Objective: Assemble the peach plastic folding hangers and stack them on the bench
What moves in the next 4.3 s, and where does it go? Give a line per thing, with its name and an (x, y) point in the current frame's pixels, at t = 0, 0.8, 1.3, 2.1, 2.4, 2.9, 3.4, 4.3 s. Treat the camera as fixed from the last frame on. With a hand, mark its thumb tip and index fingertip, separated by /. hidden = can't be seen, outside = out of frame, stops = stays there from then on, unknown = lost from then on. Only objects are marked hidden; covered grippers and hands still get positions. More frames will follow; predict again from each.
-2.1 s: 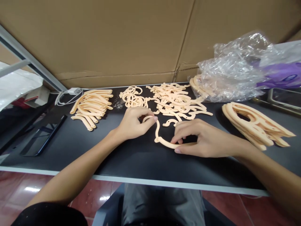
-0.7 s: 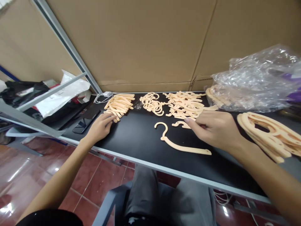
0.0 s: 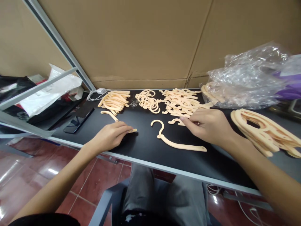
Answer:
peach hanger hook with arm: (164, 138) (160, 134) (165, 126) (171, 123) (173, 126) (172, 128) (172, 132) (168, 130)
peach curved hanger arm: (125, 131) (135, 134) (135, 131) (151, 122) (151, 123) (153, 127) (153, 131) (152, 132)
left hand: (128, 132)/(133, 130) (143, 136)/(146, 135) (143, 134)/(145, 133) (163, 128)/(166, 126) (163, 129)/(165, 126) (165, 132)/(164, 134) (166, 137)/(166, 138) (165, 137)/(164, 140)
right hand: (182, 119)/(195, 130) (162, 136)/(165, 137) (165, 129)/(166, 131) (167, 121)/(170, 128) (169, 124)/(173, 130) (169, 128)/(173, 134) (170, 133)/(173, 137) (164, 134)/(171, 139)

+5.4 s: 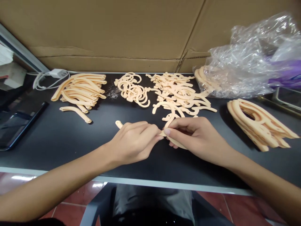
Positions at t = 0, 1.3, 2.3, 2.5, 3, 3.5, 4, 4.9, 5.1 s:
peach hanger hook with arm: (168, 134) (155, 138) (153, 128) (161, 131) (159, 135) (160, 136) (175, 130) (172, 126) (169, 129)
peach curved hanger arm: (140, 131) (128, 135) (127, 129) (133, 129) (133, 131) (131, 132) (129, 132) (160, 141) (154, 141)
left hand: (160, 136)/(157, 138) (108, 142)/(111, 132) (147, 131)/(149, 133) (151, 132)/(154, 134) (150, 137)/(150, 139) (149, 136)/(150, 139) (147, 136)/(149, 139) (146, 153)/(157, 159) (157, 154)/(155, 143)
right hand: (163, 132)/(166, 140) (186, 149)/(182, 142) (152, 129)/(151, 134) (157, 125)/(160, 136) (156, 133)/(158, 142) (158, 128)/(163, 141) (172, 115)/(172, 125) (170, 110)/(167, 117) (168, 116)/(161, 118)

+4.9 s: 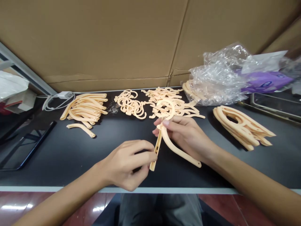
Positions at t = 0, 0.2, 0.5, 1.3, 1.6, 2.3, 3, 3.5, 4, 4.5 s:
peach hanger hook with arm: (165, 134) (162, 137) (170, 131) (165, 136) (165, 138) (161, 145) (163, 148) (161, 149) stops
peach curved hanger arm: (157, 148) (152, 148) (148, 133) (141, 139) (144, 141) (137, 145) (137, 144) (135, 146) stops
left hand: (145, 160)/(155, 164) (155, 159)/(153, 150) (142, 137)/(146, 134) (145, 140)/(148, 137) (147, 143)/(149, 139) (151, 147)/(144, 147) (150, 149)/(146, 152) (149, 150)/(144, 153) (149, 152)/(146, 154) (149, 151)/(149, 149)
right hand: (161, 121)/(161, 127) (160, 126)/(156, 128) (169, 117)/(165, 122) (159, 129)/(162, 135) (159, 130)/(161, 137) (152, 143)/(159, 146) (152, 147)/(160, 152) (151, 149)/(159, 153) (154, 146)/(159, 156) (155, 147)/(161, 157)

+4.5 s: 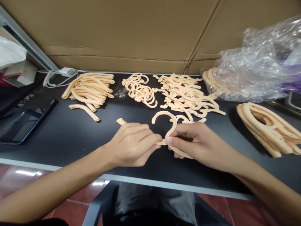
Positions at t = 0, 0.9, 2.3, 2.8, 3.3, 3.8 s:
peach hanger hook with arm: (170, 144) (160, 131) (159, 131) (155, 135) stops
peach curved hanger arm: (141, 135) (133, 129) (134, 147) (128, 145) stops
left hand: (159, 143)/(158, 141) (153, 132)/(151, 131) (108, 156)/(109, 140) (103, 151)/(108, 136) (104, 152)/(108, 133) (104, 151)/(108, 132)
right hand: (167, 140)/(172, 151) (166, 141)/(165, 140) (197, 149)/(189, 142) (210, 153)/(202, 139) (211, 161)/(207, 137) (215, 139)/(205, 131)

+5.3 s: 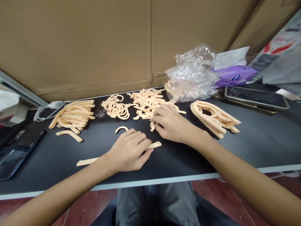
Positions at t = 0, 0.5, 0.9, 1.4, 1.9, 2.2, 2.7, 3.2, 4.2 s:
peach hanger hook with arm: (127, 139) (115, 138) (113, 136) (112, 136) (112, 138) (112, 138) (112, 141) stops
peach curved hanger arm: (99, 159) (93, 158) (94, 155) (93, 154) (92, 140) (95, 140) (93, 144) (94, 144) (93, 139)
peach notched hanger end piece: (159, 126) (152, 126) (152, 124) (153, 128) (155, 136) (154, 138) stops
left hand: (152, 147)/(147, 148) (140, 142)/(140, 143) (138, 141)/(141, 143) (136, 140)/(139, 142) (137, 138)/(138, 141) (139, 141)/(139, 142) (141, 143)/(140, 145) stops
right hand: (156, 123)/(153, 125) (150, 127)/(148, 126) (152, 124)/(153, 128) (148, 131)/(150, 136) (149, 136)/(156, 144) (149, 137)/(155, 145) (148, 138)/(156, 146) (149, 139)/(157, 148) (149, 137)/(155, 146)

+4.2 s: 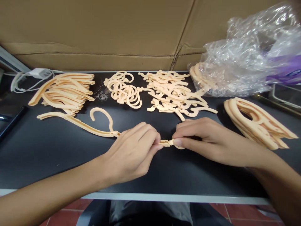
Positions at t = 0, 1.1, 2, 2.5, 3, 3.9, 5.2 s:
peach hanger hook with arm: (117, 134) (117, 134) (115, 135) (113, 134) (114, 139) (120, 135) (154, 139)
peach curved hanger arm: (89, 129) (91, 131) (89, 135) (88, 133) (86, 143) (92, 141) (124, 142)
peach notched hanger end piece: (181, 145) (175, 145) (172, 144) (170, 146) (180, 146) (196, 146) hidden
left hand: (158, 144)/(156, 147) (155, 145)/(156, 149) (156, 145)/(157, 150) (157, 145)/(163, 144) (162, 148)/(163, 143) (164, 148)/(166, 145) (105, 89)/(104, 106)
right hand: (173, 140)/(177, 152) (175, 142)/(175, 152) (175, 141)/(172, 151) (175, 145)/(175, 154) (173, 144)/(186, 152) (177, 114)/(181, 119) (178, 134)/(184, 142)

